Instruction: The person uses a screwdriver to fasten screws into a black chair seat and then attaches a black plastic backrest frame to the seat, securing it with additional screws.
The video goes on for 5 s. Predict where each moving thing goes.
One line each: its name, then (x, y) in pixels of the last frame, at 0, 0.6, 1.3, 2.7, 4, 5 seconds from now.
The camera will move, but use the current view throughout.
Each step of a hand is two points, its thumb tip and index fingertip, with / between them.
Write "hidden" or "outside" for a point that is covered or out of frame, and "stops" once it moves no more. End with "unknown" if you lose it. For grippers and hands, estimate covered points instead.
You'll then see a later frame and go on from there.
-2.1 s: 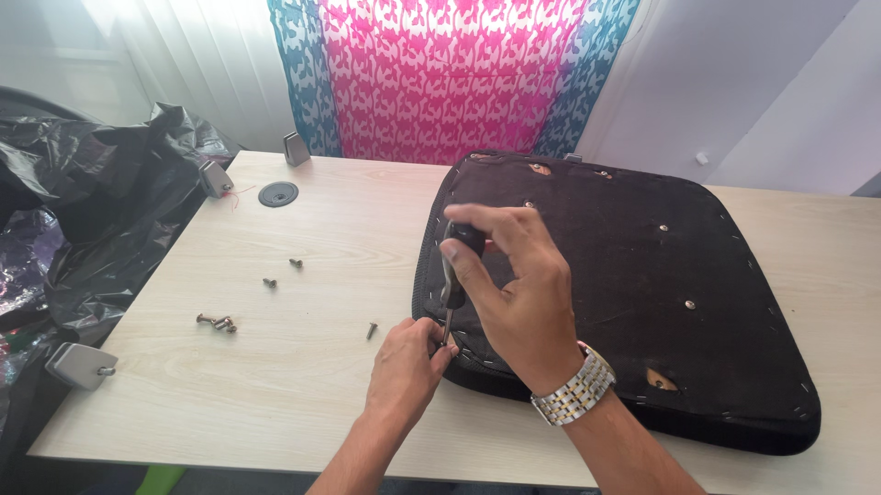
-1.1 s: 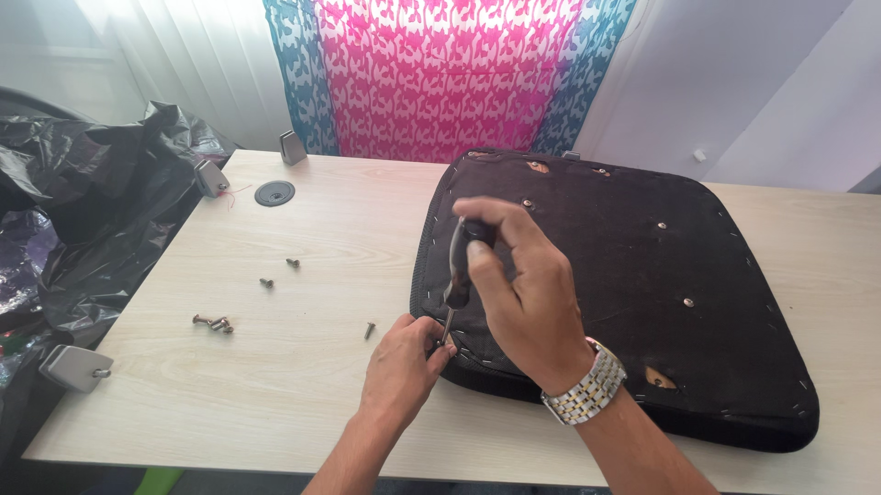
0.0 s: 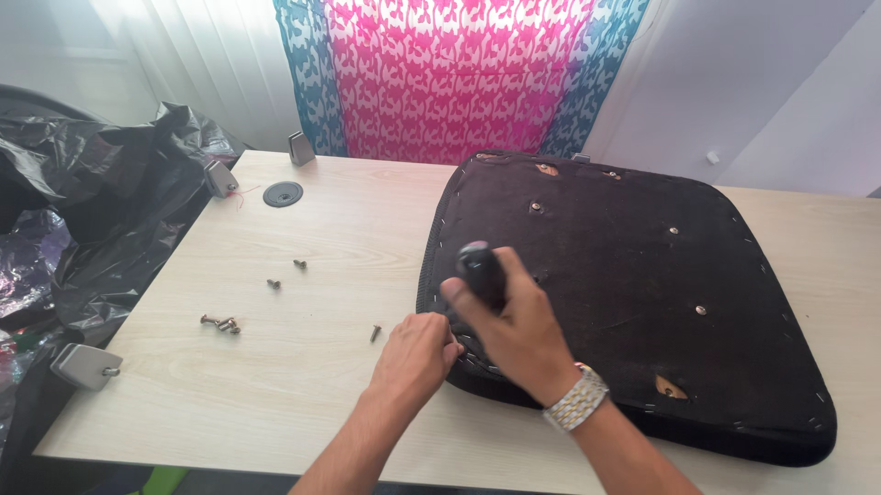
black-handled screwdriver: (480, 279) (548, 266) (489, 272) (469, 275) (480, 278) (481, 279)
right hand: (451, 288)/(470, 282) (513, 278)/(518, 264) (469, 273)/(479, 250) (472, 252)/(479, 196) (489, 242)/(494, 192) (498, 238)/(488, 203)

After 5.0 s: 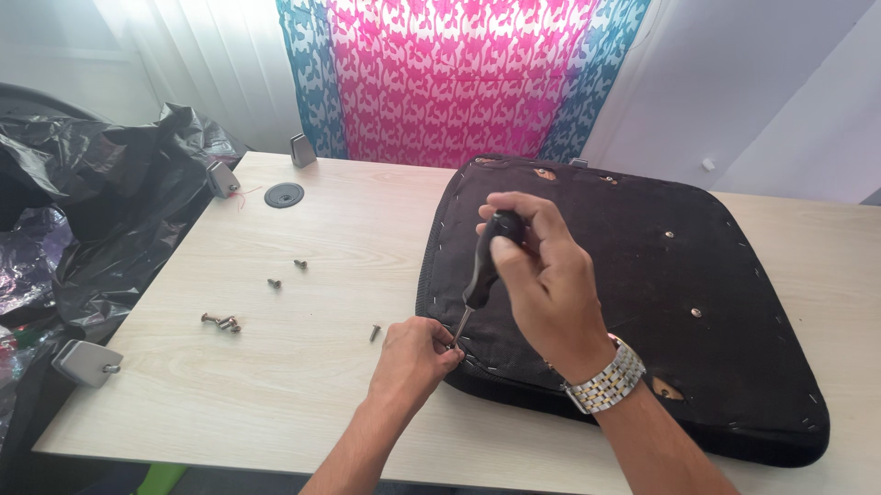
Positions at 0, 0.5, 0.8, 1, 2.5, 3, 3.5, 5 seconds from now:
black-handled screwdriver: (483, 278) (477, 277) (502, 264) (508, 269) (588, 302) (589, 303) (587, 301) (578, 298)
left hand: (458, 353)/(449, 347) (455, 352)/(449, 350) (448, 354)/(445, 351) (451, 350)/(447, 347) (470, 339)/(437, 366) (455, 350)/(451, 348) (457, 356)/(454, 341) (470, 339)/(439, 362)
right hand: (501, 237)/(491, 203) (473, 258)/(487, 199) (513, 241)/(537, 181) (522, 245)/(546, 191) (635, 308)/(669, 320) (635, 312)/(669, 320) (630, 313)/(661, 319) (620, 315)/(661, 312)

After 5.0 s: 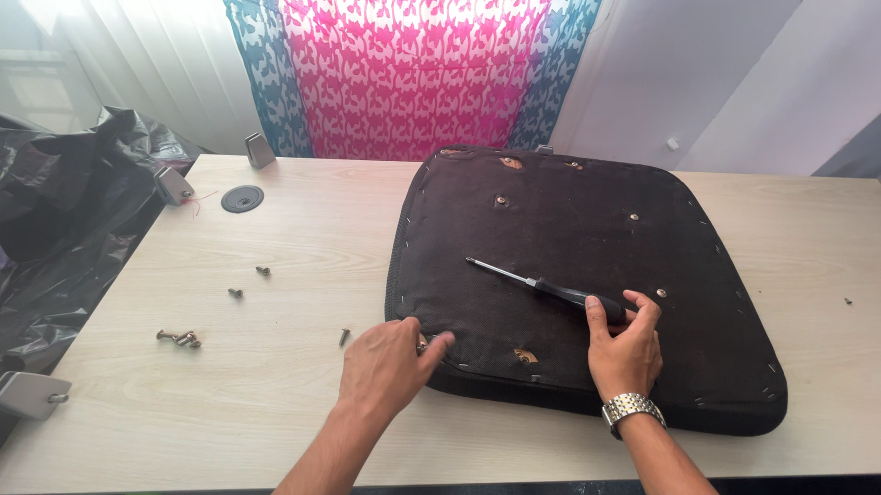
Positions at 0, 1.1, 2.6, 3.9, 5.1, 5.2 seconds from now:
black-handled screwdriver: (548, 289) (542, 292) (583, 316) stops
black chair seat: (582, 283) (582, 283) (582, 283) (600, 255) (598, 284) (598, 284)
black plastic chair frame: hidden hidden outside outside (824, 209) (796, 227)
metal screw: (421, 340) (353, 347) hidden hidden (340, 342) (340, 342)
left hand: (442, 336)/(411, 361) (367, 350)/(350, 340) (711, 334)/(701, 312) (725, 300)/(701, 272) (606, 256)/(585, 234) (544, 258)/(524, 237)
right hand: (589, 303)/(629, 298) (567, 322)/(598, 306) (815, 302)/(853, 278) outside (797, 302)/(817, 282) (761, 312)/(779, 290)

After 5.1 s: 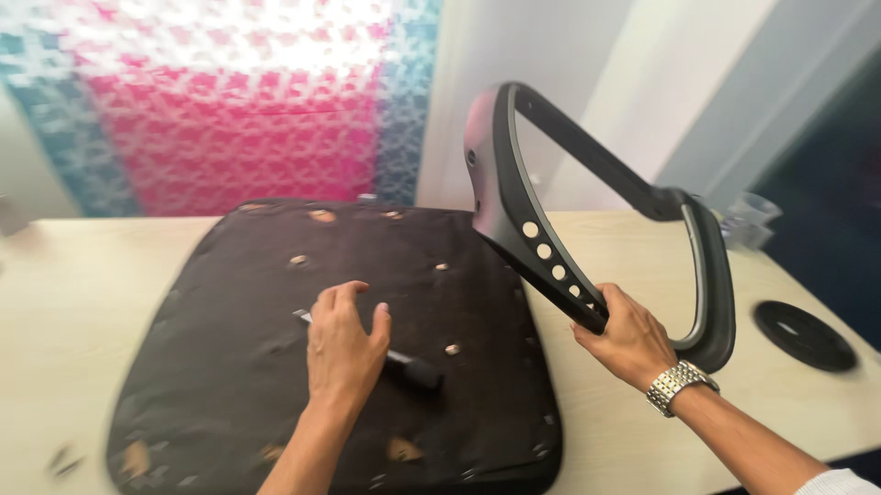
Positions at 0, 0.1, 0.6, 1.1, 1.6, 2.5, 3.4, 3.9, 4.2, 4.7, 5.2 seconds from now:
black chair seat: (344, 344) (344, 344) (329, 365) (317, 409) (311, 480) (328, 460) stops
black plastic chair frame: (585, 234) (566, 254) (512, 294) (528, 324) (556, 375) outside outside outside outside outside outside
left hand: (380, 308)/(359, 286) (311, 320)/(287, 298) (194, 388)/(108, 397) (161, 461)/(52, 476) outside outside outside outside outside outside outside
right hand: (576, 327)/(594, 303) (551, 340)/(568, 314) (503, 379)/(527, 337) (518, 422)/(542, 365) (534, 476)/(559, 410) outside outside outside outside outside outside

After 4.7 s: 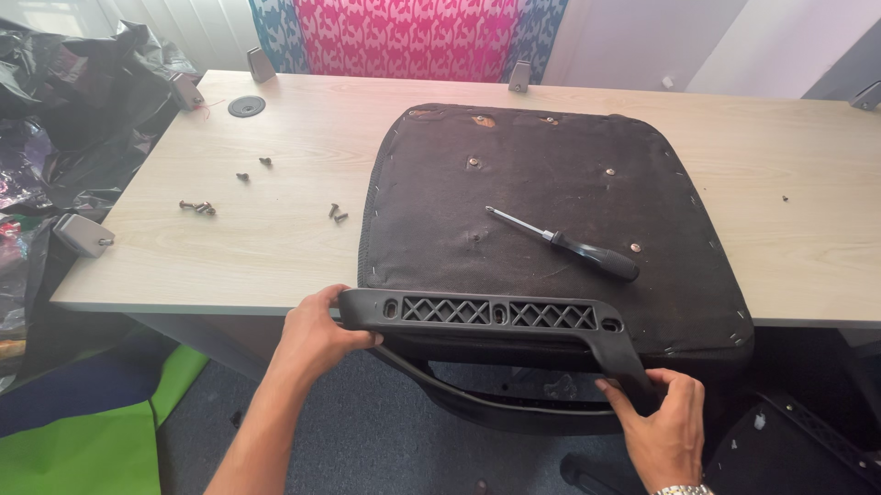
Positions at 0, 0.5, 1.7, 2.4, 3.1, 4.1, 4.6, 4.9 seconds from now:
left hand: (375, 345)/(347, 295) (379, 346)/(343, 287) (375, 345)/(354, 290) (368, 347)/(358, 297) (372, 352)/(359, 292) (341, 236)/(340, 234) (333, 226)/(343, 222) (336, 226)/(341, 224)
right hand: (600, 389)/(654, 380) (601, 388)/(659, 377) (508, 344)/(526, 296) (512, 351)/(530, 302) (511, 352)/(530, 304) (493, 284)/(505, 272) (514, 282)/(523, 272) (525, 281)/(535, 271)

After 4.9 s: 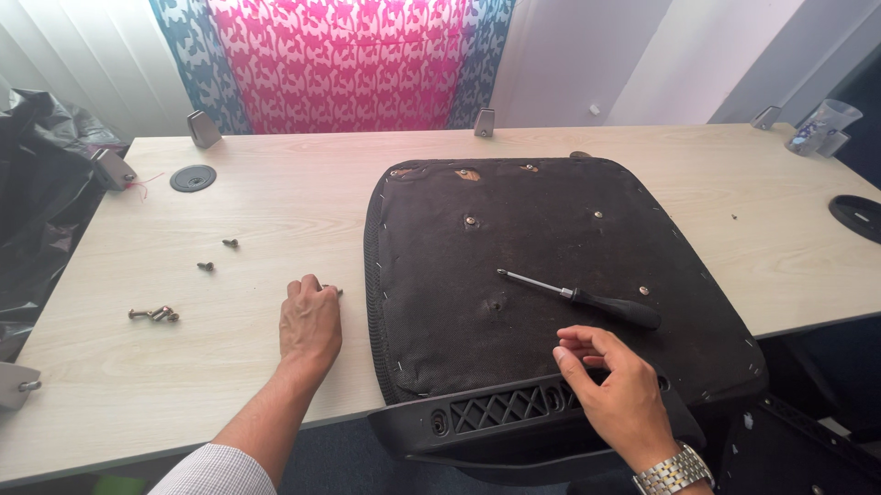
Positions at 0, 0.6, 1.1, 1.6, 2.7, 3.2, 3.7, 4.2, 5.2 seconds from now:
black-handled screwdriver: (582, 297) (586, 303) (575, 297) (573, 341) (573, 353) (574, 352) (580, 348) (508, 376) (463, 397)
metal screw: (337, 292) (376, 342) (426, 408) (425, 430) (436, 434) stops
left hand: (327, 306)/(330, 302) (377, 341)/(367, 342) (439, 416)/(438, 402) (427, 426)/(422, 417) (437, 434)/(430, 423) (434, 433)/(422, 422) (436, 431)/(429, 413) (434, 442)/(424, 418) (432, 443)/(426, 415)
right hand: (562, 351)/(566, 337) (605, 330)/(600, 298) (586, 321)/(591, 299) (601, 330)/(630, 307) (604, 341)/(631, 309) (604, 339)/(633, 307) (608, 335)/(632, 299) (517, 364)/(531, 305) (443, 425)/(438, 314)

